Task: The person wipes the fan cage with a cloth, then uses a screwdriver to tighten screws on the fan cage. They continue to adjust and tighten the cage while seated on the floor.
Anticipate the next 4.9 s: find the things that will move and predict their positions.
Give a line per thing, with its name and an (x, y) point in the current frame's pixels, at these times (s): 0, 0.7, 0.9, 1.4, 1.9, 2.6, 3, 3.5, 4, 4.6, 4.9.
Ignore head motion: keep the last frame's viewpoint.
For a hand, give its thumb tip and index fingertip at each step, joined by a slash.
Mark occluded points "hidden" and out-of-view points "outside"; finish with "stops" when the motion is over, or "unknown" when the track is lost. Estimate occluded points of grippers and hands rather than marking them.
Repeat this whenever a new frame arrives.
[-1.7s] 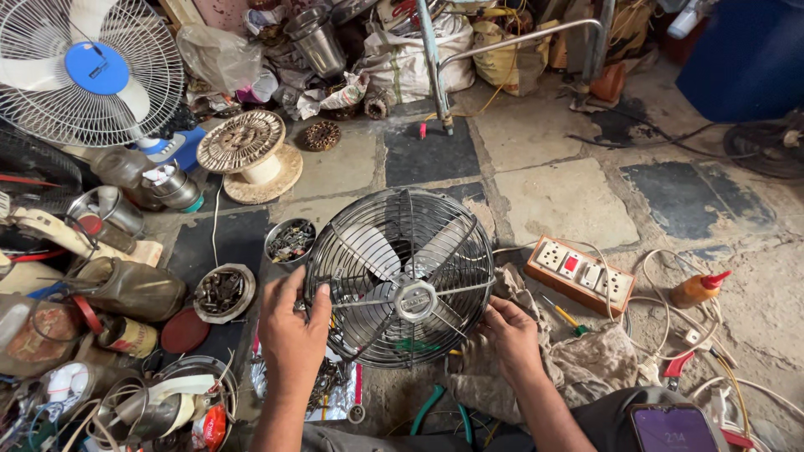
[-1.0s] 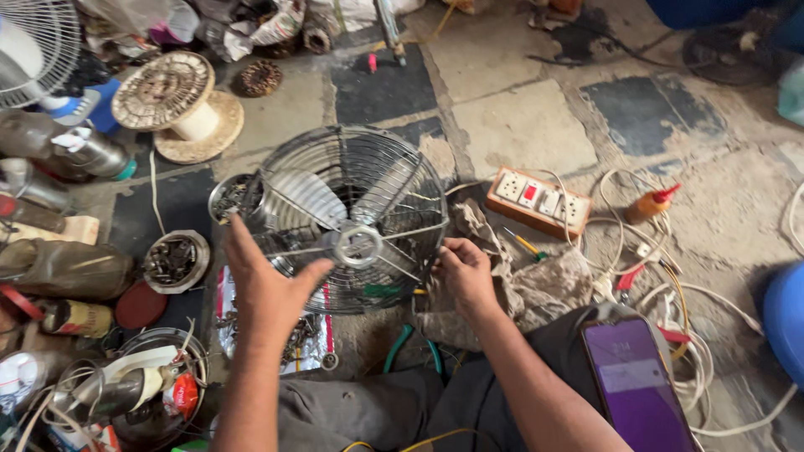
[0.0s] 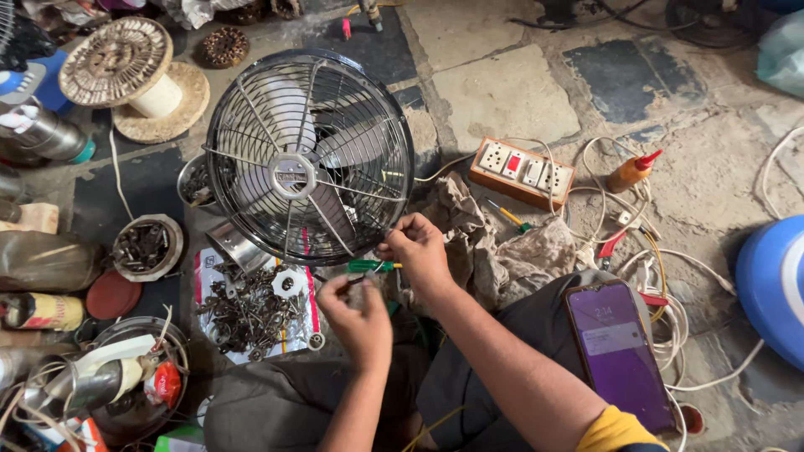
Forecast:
black wire-cage table fan: (309, 158) (307, 171) (303, 175) (318, 177) (344, 172) (350, 177) (355, 174) (338, 164) stops
left hand: (369, 277)/(349, 269) (367, 269)/(365, 253) (370, 270)/(370, 260) (386, 277)/(383, 278) (405, 280)/(403, 279) (404, 264)/(403, 258) (406, 255)/(405, 250) (396, 259)/(396, 255) stops
right hand: (388, 229)/(394, 231) (372, 261)/(378, 260) (380, 269)/(384, 267) (540, 196)/(537, 196) (539, 206)/(542, 203) (407, 246)/(403, 248) (403, 239)/(394, 243) (400, 244)/(396, 248) (402, 252)/(403, 255) (401, 250)/(395, 243) (400, 251)/(396, 252)

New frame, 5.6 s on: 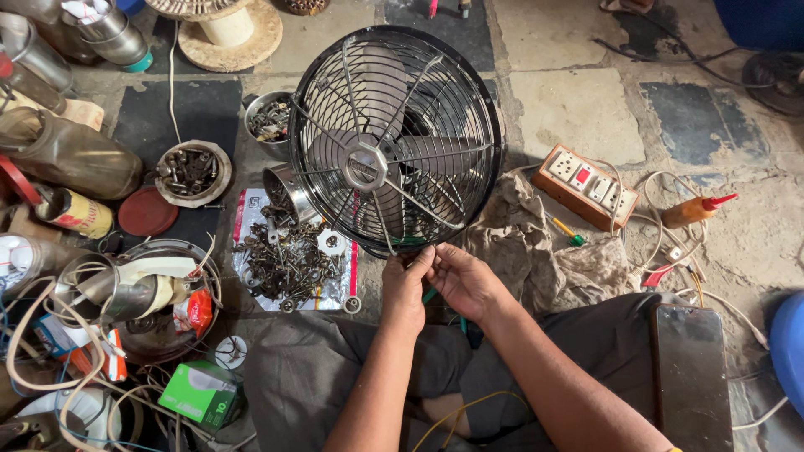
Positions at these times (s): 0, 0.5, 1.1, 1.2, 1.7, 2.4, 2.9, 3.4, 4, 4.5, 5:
black wire-cage table fan: (397, 138) (400, 142) (403, 143) (404, 145) (407, 144) (411, 141) (412, 142) (408, 140) (400, 128) (359, 140) (350, 145)
left hand: (430, 248)/(426, 243) (432, 247)/(430, 240) (436, 248)/(434, 244) (436, 248)/(435, 244) (438, 247)/(434, 243) (441, 247)/(436, 239) (440, 247)/(436, 241) (436, 245)/(410, 262) (432, 241)/(439, 202) (406, 254)/(406, 219) (399, 256)/(396, 226)
right hand: (440, 241)/(434, 244) (446, 240)/(441, 242) (450, 236)/(442, 234) (452, 235)/(442, 234) (449, 236)/(442, 233) (454, 234)/(449, 234) (454, 236)/(452, 239) (448, 235)/(450, 238) (443, 231)/(441, 238) (414, 242)/(408, 247) (407, 254)/(402, 262)

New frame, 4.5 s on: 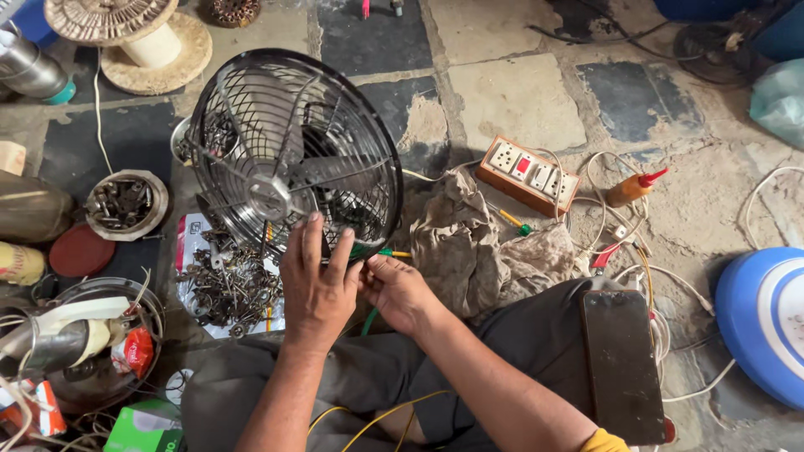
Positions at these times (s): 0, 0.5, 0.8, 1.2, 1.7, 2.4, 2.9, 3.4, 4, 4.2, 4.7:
black wire-cage table fan: (297, 153) (287, 159) (289, 159) (287, 158) (287, 163) (287, 165) (285, 164) (276, 166) (278, 169) stops
left hand: (359, 262)/(349, 229) (353, 266)/(340, 238) (353, 267)/(340, 238) (353, 269)/(339, 241) (353, 269)/(338, 242) (353, 271)/(338, 243) (350, 270)/(336, 243) stops
right hand: (369, 248)/(363, 255) (364, 261)/(359, 270) (369, 265)/(364, 268) (368, 263)/(362, 273) (367, 263)/(357, 269) (368, 265)/(356, 271) (363, 265)/(354, 272) (357, 267)/(351, 273) (358, 268)/(354, 277) stops

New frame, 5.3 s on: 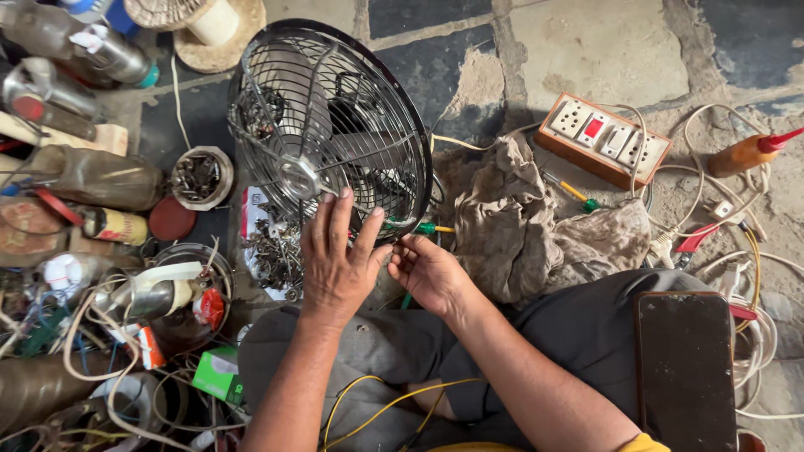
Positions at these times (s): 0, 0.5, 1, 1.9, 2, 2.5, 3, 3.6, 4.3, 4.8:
black wire-cage table fan: (330, 133) (334, 127) (358, 115) (361, 123) (361, 123) (400, 104) (408, 97) (415, 90) stops
green-handled screwdriver with yellow shaft: (579, 197) (579, 197) (579, 197) (587, 189) (575, 199) (552, 216) (594, 147) (519, 51) (540, 254) (474, 243)
left hand: (391, 247)/(377, 212) (390, 236)/(404, 226) (409, 224)/(426, 215) (415, 234)/(434, 227) (415, 234)/(434, 227) (440, 214)/(459, 208) (452, 200)/(473, 193) (489, 185)/(505, 177) (499, 190)/(516, 189) (496, 186)/(511, 184)
right hand: (410, 231)/(401, 237) (407, 220)/(408, 224) (456, 209)/(456, 200) (591, 199)/(615, 177) (582, 197)/(601, 176) (550, 209)/(556, 175) (595, 160)/(600, 151) (518, 80)/(541, 68) (570, 272)/(581, 257) (509, 262)/(501, 256)

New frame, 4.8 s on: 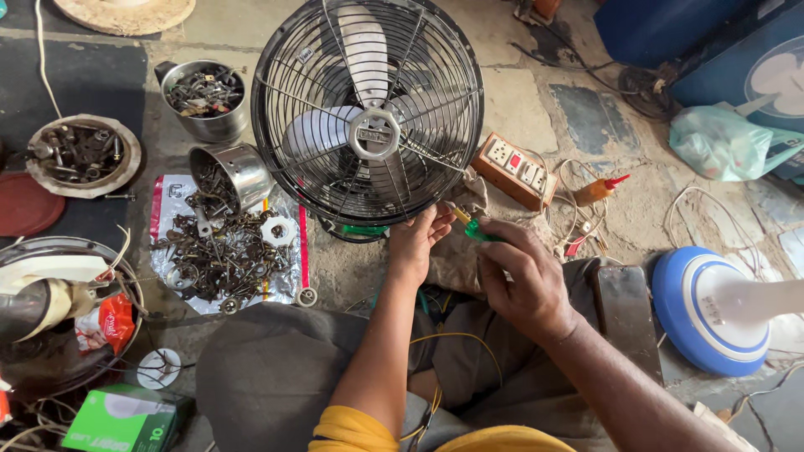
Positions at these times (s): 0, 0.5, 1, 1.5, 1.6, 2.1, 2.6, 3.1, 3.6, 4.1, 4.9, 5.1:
black wire-cage table fan: (368, 113) (369, 114) (370, 114) (375, 114) (376, 117) (377, 117) (380, 126) (371, 132) (343, 132) (340, 131) (364, 142) (372, 144)
green-handled screwdriver with yellow shaft: (474, 229) (464, 226) (461, 221) (465, 214) (465, 215) (469, 227) (528, 234) (487, 261) (472, 260) (467, 263) (474, 216) (481, 218)
left hand: (432, 205)/(441, 204) (432, 205)/(441, 204) (434, 204)/(441, 202) (437, 205)/(447, 206) (438, 206)/(448, 206) (442, 206)/(452, 208) (454, 203)/(465, 209) (449, 211)/(457, 212) (431, 213)/(440, 212) (429, 215)/(439, 216) (451, 212)/(467, 214) (448, 212)/(465, 211)
right hand: (481, 254)/(492, 242) (471, 260)/(476, 250) (462, 247)/(471, 225) (470, 233)/(478, 205) (475, 236)/(480, 208) (478, 264)/(468, 242) (546, 254)/(549, 236) (498, 275)/(494, 256) (475, 278)/(478, 251) (472, 286)/(473, 258) (450, 209)/(453, 207) (459, 209)/(459, 203)

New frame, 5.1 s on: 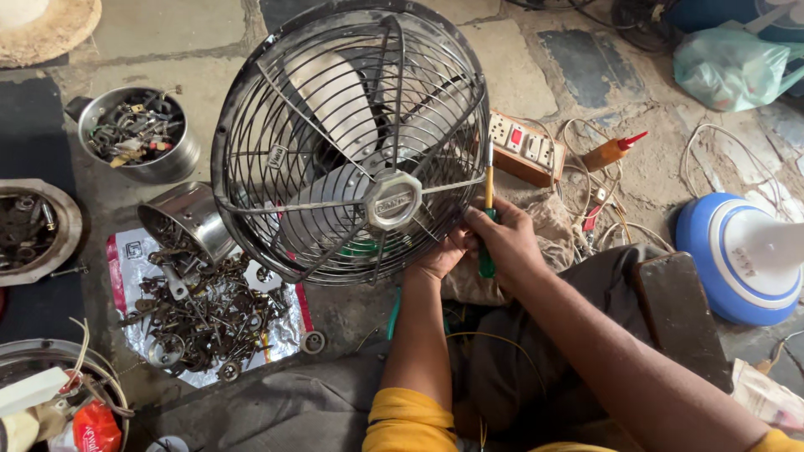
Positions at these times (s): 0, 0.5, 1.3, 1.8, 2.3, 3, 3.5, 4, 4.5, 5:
black wire-cage table fan: (352, 143) (350, 146) (336, 148) (295, 141) (274, 142) (322, 146) (346, 145) stops
green-handled screwdriver with yellow shaft: (489, 211) (486, 218) (482, 219) (489, 278) (466, 276) (491, 274) (511, 268) (512, 264) (516, 263) (518, 261)
left hand: (448, 203)/(466, 197) (455, 209)/(462, 201) (446, 213)/(452, 204) (425, 208)/(436, 209) (416, 207)/(424, 208) (440, 211)/(449, 204) (452, 210)/(463, 202) (457, 209)/(467, 205) (450, 214)/(462, 197) (453, 213)/(464, 199)
right hand: (462, 202)/(460, 194) (463, 207)/(461, 201) (467, 215)/(460, 216) (489, 296)/(484, 261) (467, 290)/(460, 261) (500, 265)/(486, 262) (508, 268)/(500, 259) (518, 254)/(513, 270) (523, 252)/(516, 269) (524, 246)/(513, 259)

